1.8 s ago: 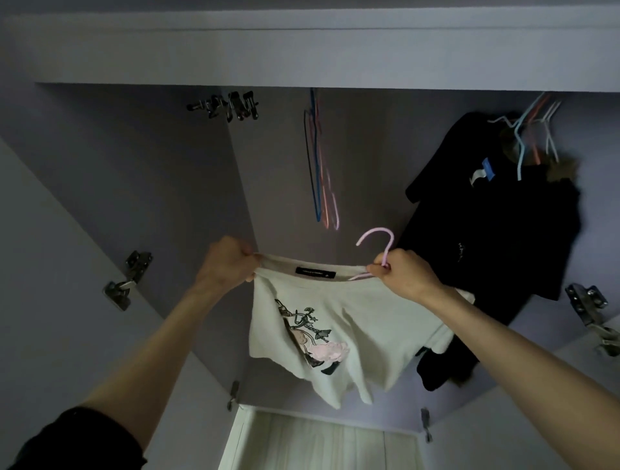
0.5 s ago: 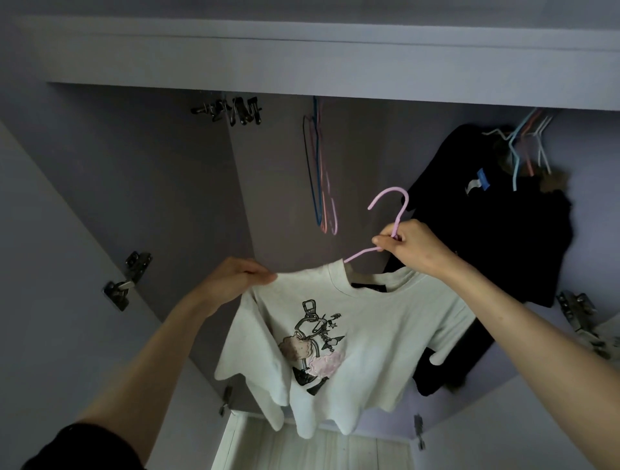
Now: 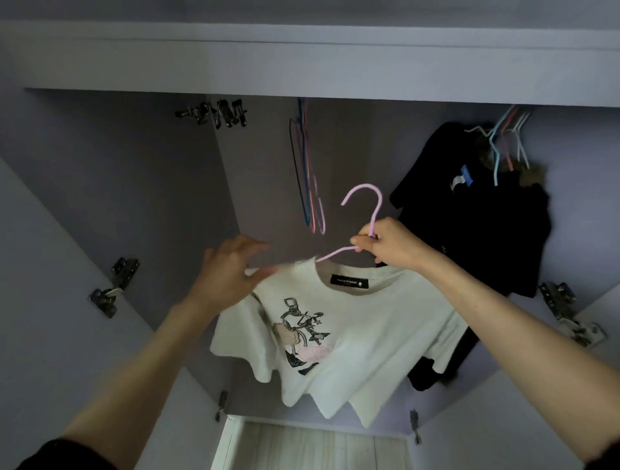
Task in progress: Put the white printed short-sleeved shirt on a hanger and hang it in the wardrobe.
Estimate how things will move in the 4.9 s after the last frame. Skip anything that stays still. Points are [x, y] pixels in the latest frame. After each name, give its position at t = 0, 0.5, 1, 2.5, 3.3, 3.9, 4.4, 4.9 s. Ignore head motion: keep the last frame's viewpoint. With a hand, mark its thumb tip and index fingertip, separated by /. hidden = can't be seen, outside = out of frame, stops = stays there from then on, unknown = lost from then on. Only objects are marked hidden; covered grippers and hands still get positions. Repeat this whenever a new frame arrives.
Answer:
white printed short-sleeved shirt: [339, 334] [332, 333] [329, 340] [441, 258] [453, 243] [468, 243] [459, 324] hidden
pink hanger: [368, 240] [344, 226] [335, 235] [479, 148] [498, 139] [514, 125] hidden hidden
left hand: [274, 264]/[271, 244] [280, 251]/[284, 250] [276, 259]/[281, 257] [352, 146]/[416, 71] [352, 146]/[411, 73] [441, 236]/[450, 205] outside unknown
right hand: [351, 238]/[355, 253] [375, 246]/[369, 244] [379, 262]/[367, 251] [459, 155]/[449, 145] [495, 142]/[486, 139] [508, 249]/[500, 237] outside unknown

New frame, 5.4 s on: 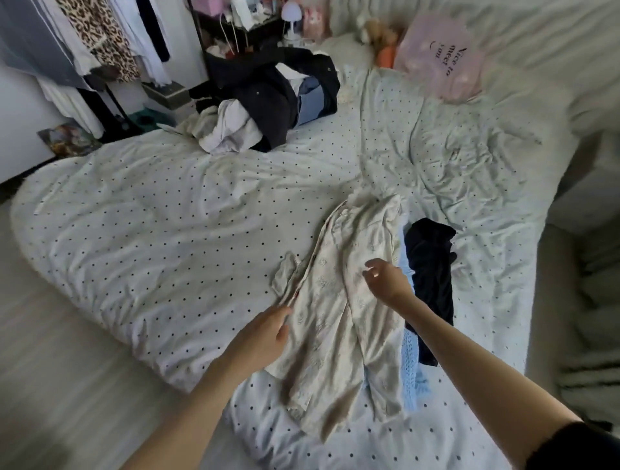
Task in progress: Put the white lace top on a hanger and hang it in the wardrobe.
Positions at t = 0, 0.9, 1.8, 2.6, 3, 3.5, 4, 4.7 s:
white lace top: [344, 305] [346, 305] [353, 327] [362, 332] [360, 329] [314, 286] outside hidden
left hand: [289, 320]/[295, 303] [340, 247]/[329, 228] [366, 288]/[363, 295] [376, 271]/[388, 262] [373, 255]/[372, 252] [227, 218]/[225, 220] outside unknown
right hand: [366, 271]/[365, 265] [360, 271]/[357, 266] [399, 283]/[407, 305] [445, 299]/[448, 310] [434, 275]/[434, 283] [329, 184]/[322, 183] outside unknown

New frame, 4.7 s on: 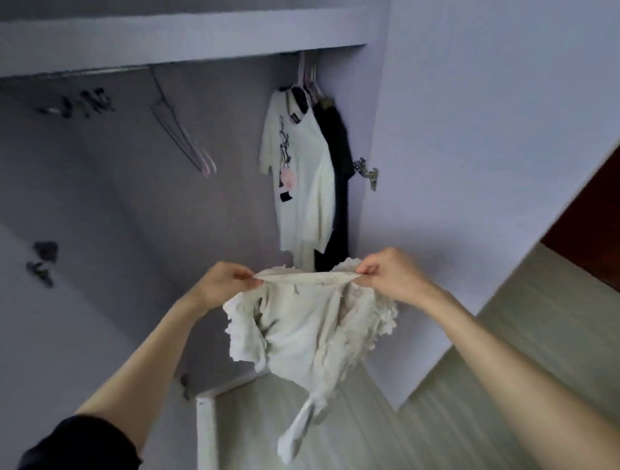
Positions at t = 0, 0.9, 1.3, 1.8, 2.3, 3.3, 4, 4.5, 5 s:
white lace top: [310, 334] [197, 258] [163, 228] [169, 223] [199, 233] [186, 247] [198, 233] [195, 231] [182, 236]
pink hanger: [194, 143] [194, 143] [188, 147] [207, 139] [251, 177] [256, 214] [229, 216] [220, 215] [213, 204]
left hand: [262, 281]/[261, 284] [170, 206]/[168, 218] [148, 185]/[146, 183] [136, 181]/[135, 187] [163, 182]/[166, 182] [162, 194]/[165, 199] [206, 187]/[208, 184] [180, 181]/[184, 183] [172, 180]/[175, 183]
right hand: [353, 281]/[353, 279] [231, 175]/[234, 185] [185, 143]/[184, 150] [201, 127]/[196, 129] [236, 145]/[238, 152] [248, 186]/[261, 190] [227, 174]/[222, 193] [229, 209]/[218, 204] [206, 203]/[209, 205]

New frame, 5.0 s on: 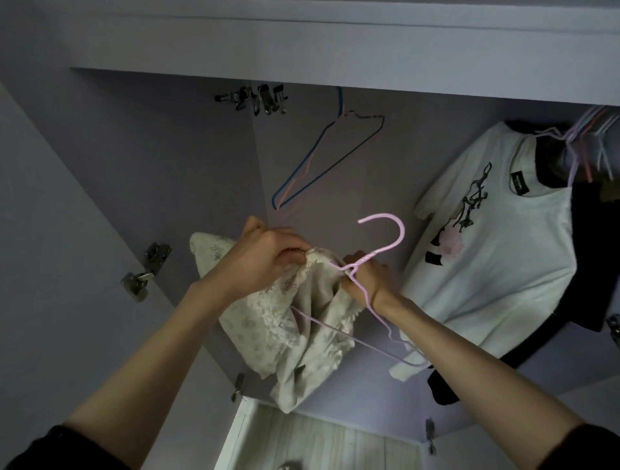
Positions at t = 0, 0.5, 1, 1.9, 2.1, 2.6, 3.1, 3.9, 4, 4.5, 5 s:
white lace top: [286, 320] [278, 312] [292, 306] [301, 305] [300, 303] [318, 296] [355, 301] [348, 301] [344, 305] [363, 319] [387, 323]
pink hanger: [344, 291] [332, 265] [300, 240] [305, 232] [322, 239] [360, 225] [407, 232] [371, 231] [362, 228] [384, 243] [407, 245]
left hand: [306, 252]/[309, 256] [281, 234]/[288, 235] [247, 212]/[250, 222] [258, 222]/[261, 230] [278, 226]/[281, 229] [269, 233]/[252, 202] [232, 227]/[232, 232] [320, 224]/[326, 230] [311, 225]/[319, 229] [343, 234]/[347, 235] [372, 242]/[367, 236]
right hand: [337, 269]/[340, 274] [366, 239]/[376, 222] [399, 232]/[387, 212] [369, 273]/[361, 265] [368, 236]/[363, 212] [354, 204]/[359, 223] [409, 209]/[399, 210] [381, 230]/[380, 213] [394, 244]/[396, 220] [385, 216]/[378, 228] [410, 221]/[402, 228]

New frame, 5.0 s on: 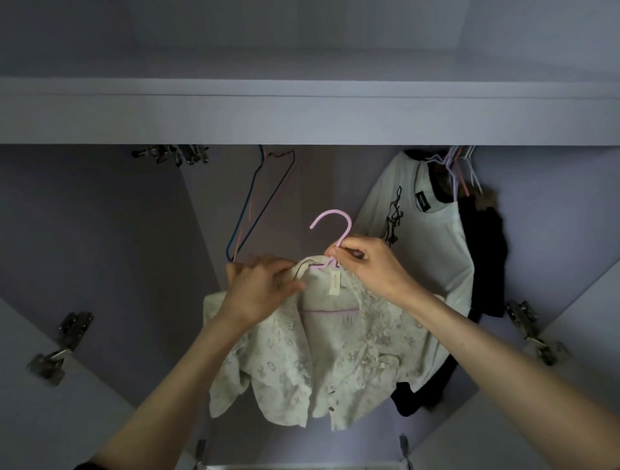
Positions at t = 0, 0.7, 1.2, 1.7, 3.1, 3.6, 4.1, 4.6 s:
white lace top: [325, 349] [358, 338] [386, 309] [401, 276] [396, 254] [396, 257] [404, 256] [404, 256]
pink hanger: [330, 271] [380, 257] [415, 218] [446, 179] [442, 153] [442, 152] [446, 158] [446, 158]
left hand: [301, 273]/[297, 269] [299, 241]/[310, 221] [330, 181]/[365, 123] [317, 177]/[370, 121] [323, 174]/[370, 119] [318, 180]/[365, 121] [339, 285]/[350, 257] outside
right hand: [328, 249]/[324, 256] [371, 227]/[364, 232] [410, 190]/[405, 191] [439, 163]/[436, 165] [448, 132]/[443, 130] [430, 156]/[434, 140] [398, 278]/[391, 270] outside

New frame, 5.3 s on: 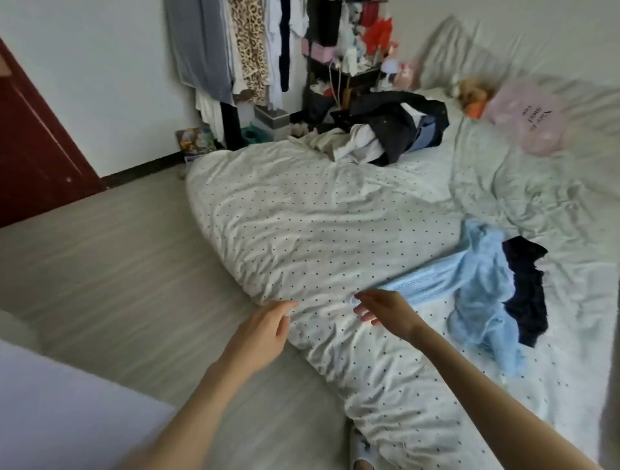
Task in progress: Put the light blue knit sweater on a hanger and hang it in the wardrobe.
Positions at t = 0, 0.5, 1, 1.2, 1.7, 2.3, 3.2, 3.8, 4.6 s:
light blue knit sweater: [480, 291] [480, 291] [478, 287] [488, 274] [487, 244] [164, 316] outside hidden hidden
left hand: [287, 313]/[298, 296] [440, 275]/[442, 269] [465, 262]/[467, 257] [482, 256]/[479, 247] [437, 181]/[453, 177] [66, 290]/[85, 288] unknown
right hand: [361, 298]/[353, 301] [499, 271]/[491, 269] [506, 262]/[504, 264] [501, 244]/[520, 245] [450, 155]/[451, 162] [142, 244]/[121, 230] unknown

